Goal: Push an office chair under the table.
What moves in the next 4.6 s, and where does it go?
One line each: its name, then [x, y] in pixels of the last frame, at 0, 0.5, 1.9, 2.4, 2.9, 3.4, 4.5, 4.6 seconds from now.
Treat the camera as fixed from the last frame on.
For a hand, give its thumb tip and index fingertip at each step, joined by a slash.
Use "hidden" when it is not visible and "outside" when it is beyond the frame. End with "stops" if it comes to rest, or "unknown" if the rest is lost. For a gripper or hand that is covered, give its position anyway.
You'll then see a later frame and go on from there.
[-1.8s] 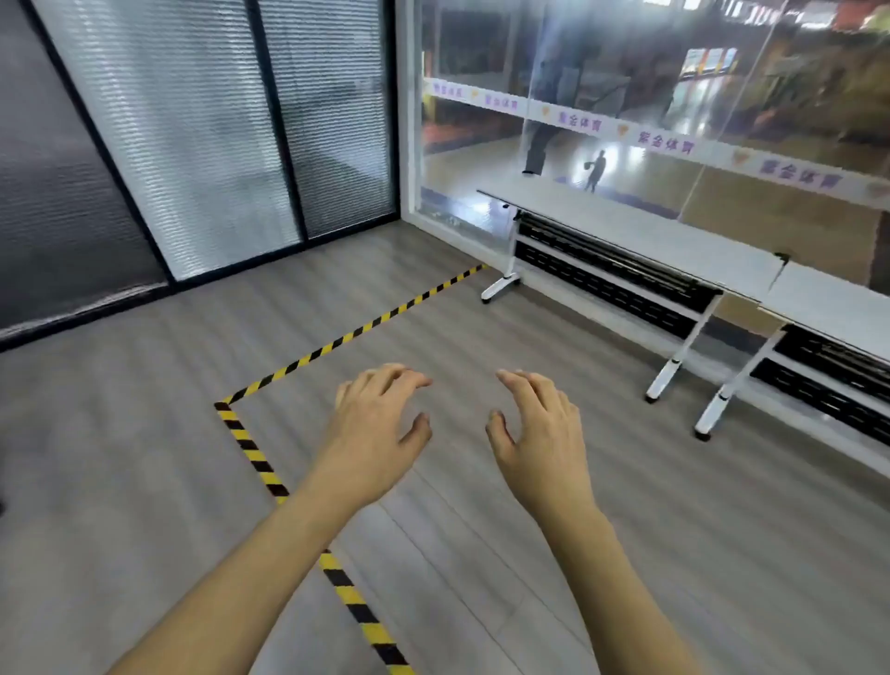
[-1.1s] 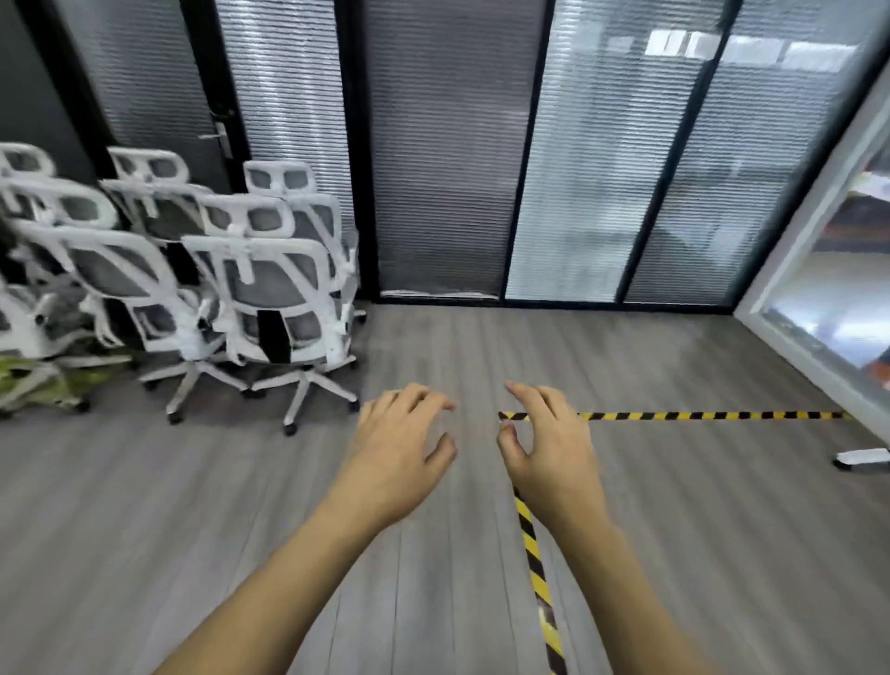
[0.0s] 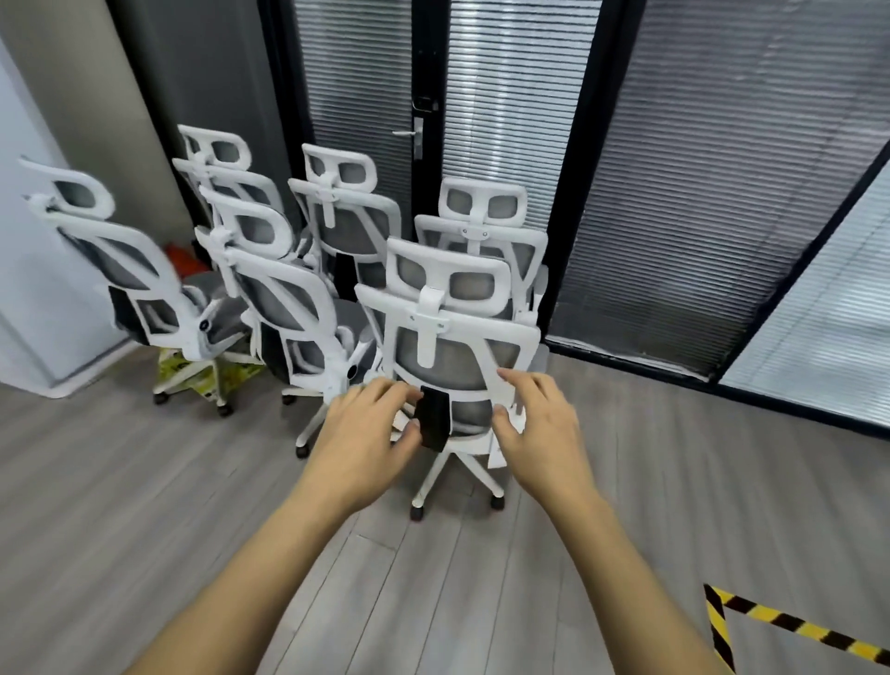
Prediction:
white office chair with grey mesh: [445, 369] [442, 368] [475, 521] outside outside hidden hidden hidden
left hand: [413, 421]/[419, 397] [399, 303]/[405, 284] [398, 407]/[401, 402] outside unknown
right hand: [500, 406]/[501, 368] [467, 312]/[477, 297] [425, 472]/[459, 510] outside unknown

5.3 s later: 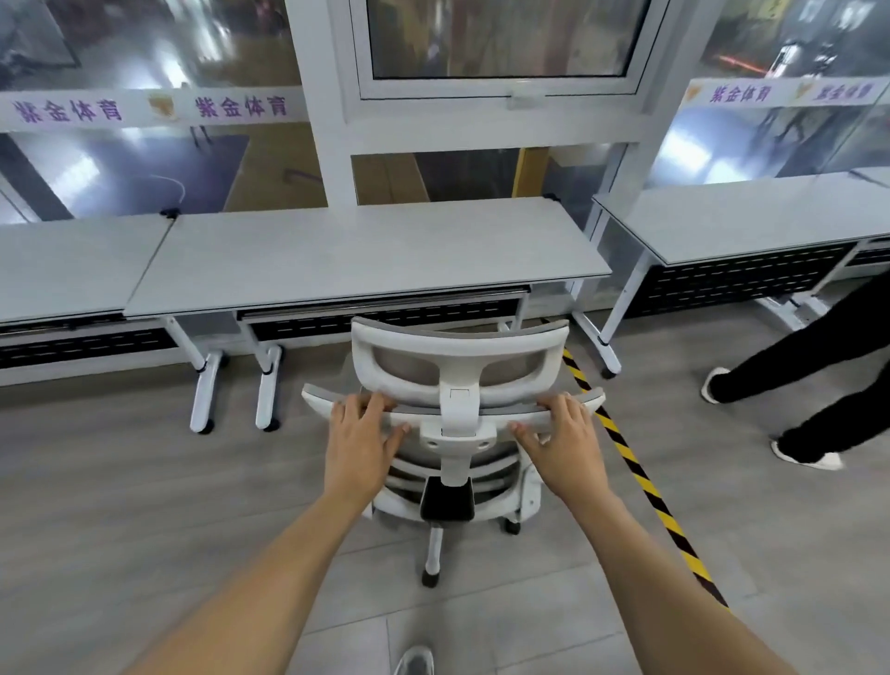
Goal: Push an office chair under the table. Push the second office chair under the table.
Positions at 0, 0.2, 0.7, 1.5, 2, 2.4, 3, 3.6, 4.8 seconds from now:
white office chair with grey mesh: [455, 441] [460, 425] [458, 412] hidden hidden hidden hidden hidden hidden
left hand: [408, 422]/[393, 406] [407, 411]/[403, 382] [396, 451]/[388, 425] unknown
right hand: [514, 418]/[539, 403] [521, 395]/[544, 374] [492, 407]/[492, 373] unknown

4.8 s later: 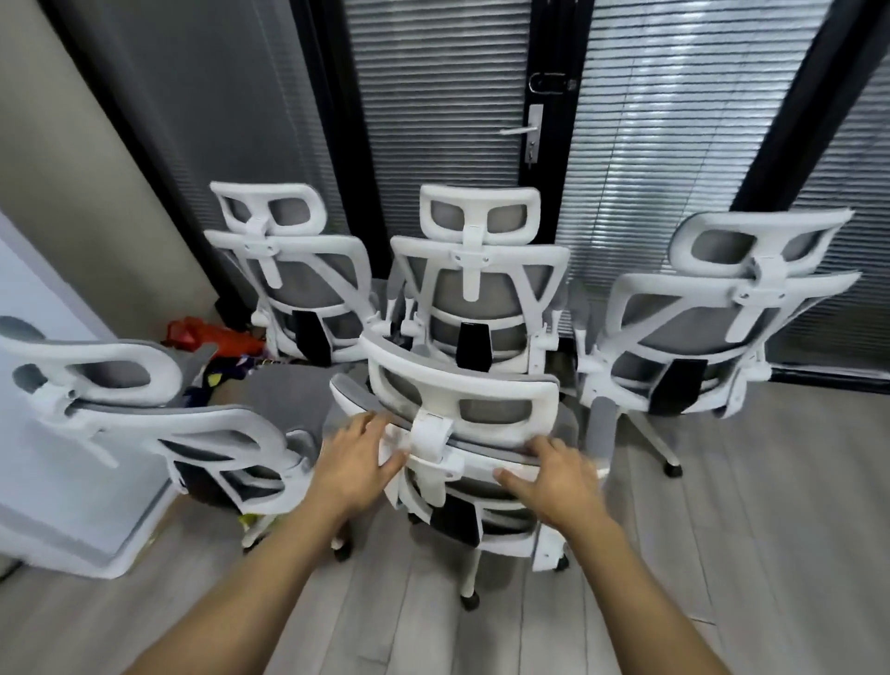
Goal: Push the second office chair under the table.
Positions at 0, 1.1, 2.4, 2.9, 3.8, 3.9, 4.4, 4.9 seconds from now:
white office chair with grey mesh: [452, 462] outside hidden hidden hidden hidden hidden hidden
left hand: [410, 447]/[394, 421] outside/[584, 635] unknown
right hand: [498, 465]/[525, 449] outside unknown

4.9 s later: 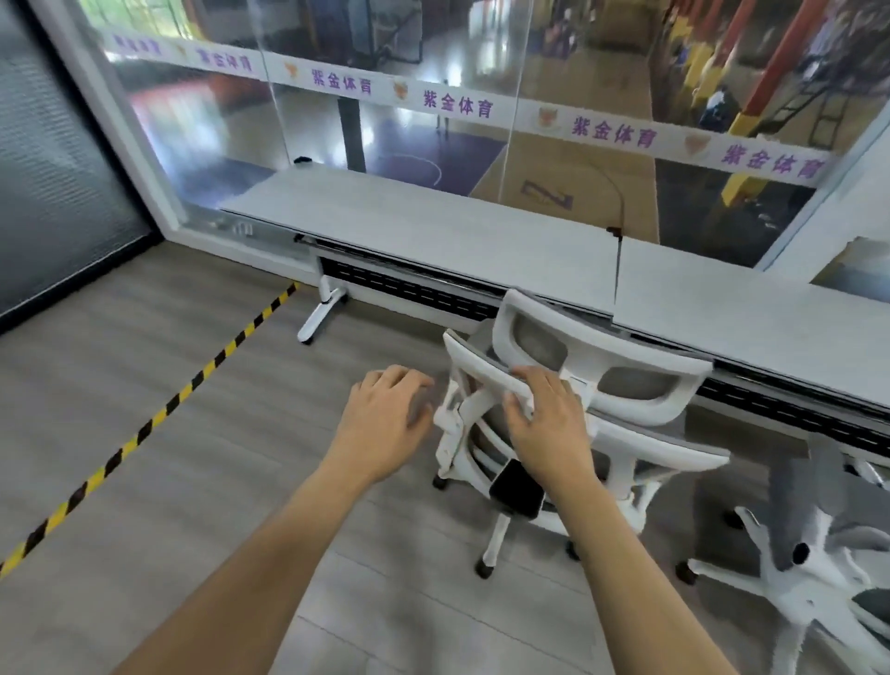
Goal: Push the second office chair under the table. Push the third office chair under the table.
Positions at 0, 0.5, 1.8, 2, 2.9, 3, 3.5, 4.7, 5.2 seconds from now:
white office chair with grey mesh: [556, 425] [515, 444] stops
left hand: [428, 407]/[429, 389] outside unknown
right hand: [508, 394]/[510, 374] outside unknown

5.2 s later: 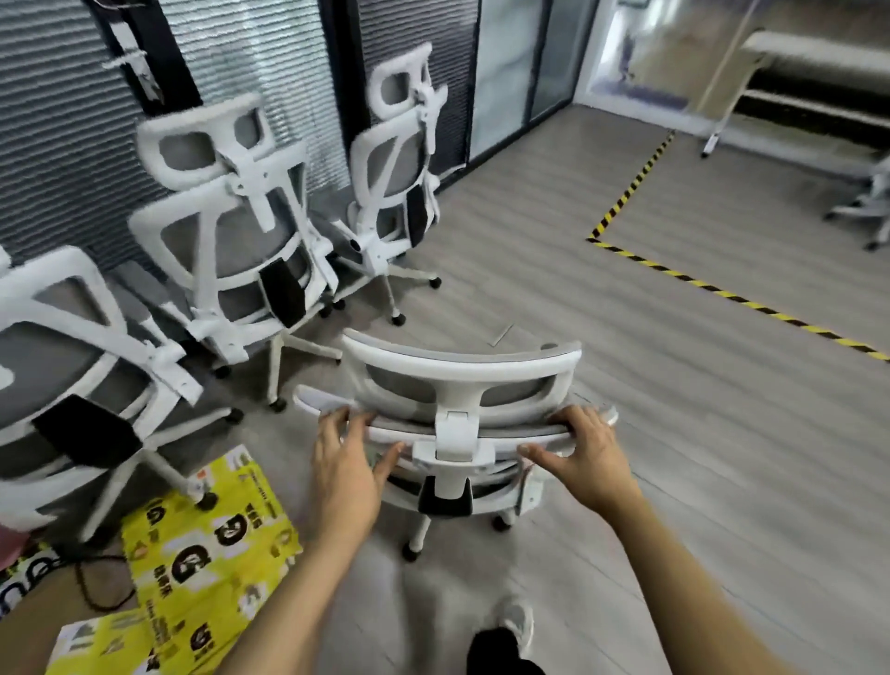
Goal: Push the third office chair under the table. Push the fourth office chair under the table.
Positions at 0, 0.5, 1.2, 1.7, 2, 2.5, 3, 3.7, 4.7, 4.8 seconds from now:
white office chair with grey mesh: [452, 445] [561, 352] [695, 252] [747, 205] [780, 175] [809, 142] [818, 115] [819, 102] [793, 108] [793, 108]
left hand: [400, 446]/[373, 418] [602, 266]/[578, 254] [744, 151]/[728, 143] [806, 104]/[791, 100] [832, 80]/[816, 78] [864, 49]/[847, 50] [866, 34]/[857, 31] [869, 26]/[863, 23] outside/[843, 1] [849, 4]/[837, 4]
right hand: [524, 450]/[551, 431] [684, 297]/[700, 298] [805, 173]/[819, 178] [862, 119]/[873, 122] [881, 92]/outside outside outside outside outside [838, 4]/outside

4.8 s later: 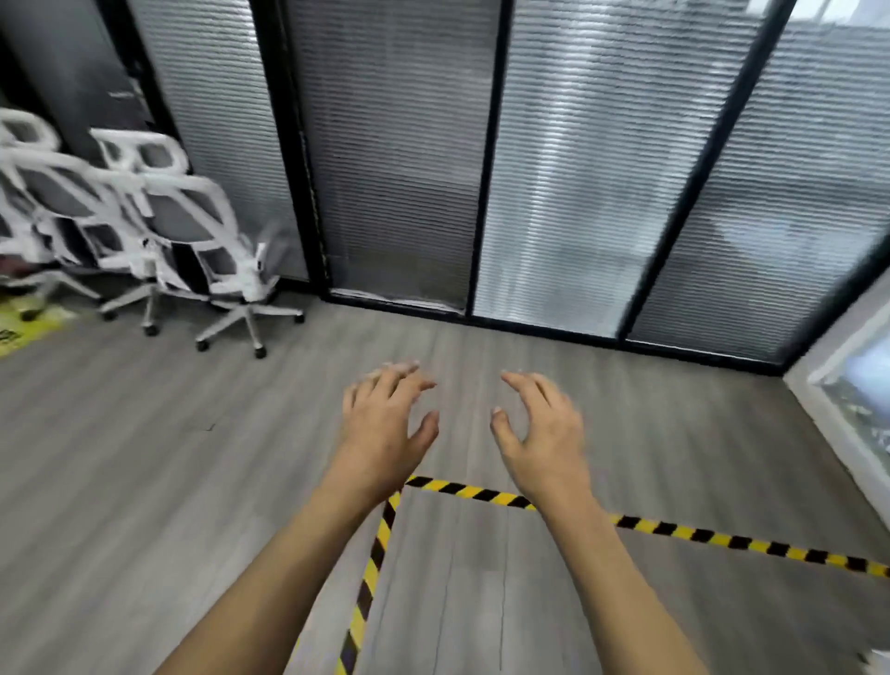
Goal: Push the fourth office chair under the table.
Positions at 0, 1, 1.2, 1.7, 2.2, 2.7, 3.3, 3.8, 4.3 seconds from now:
white office chair with grey mesh: [188, 237] [188, 237] [188, 237] [188, 237] [186, 240] [182, 251] [165, 296] [137, 393] [42, 594]
left hand: [434, 413]/[432, 388] [19, 236]/[13, 222] [7, 211]/[3, 197] [59, 171]/[62, 161] [102, 168]/[110, 167] [94, 182]/[100, 179] [70, 212]/[78, 207] [34, 288]/[42, 283] outside
right hand: [500, 409]/[502, 377] [86, 228]/[84, 209] [75, 205]/[76, 188] [111, 169]/[118, 158] [153, 177]/[168, 176] [122, 180]/[143, 185] [52, 224]/[68, 236] outside outside

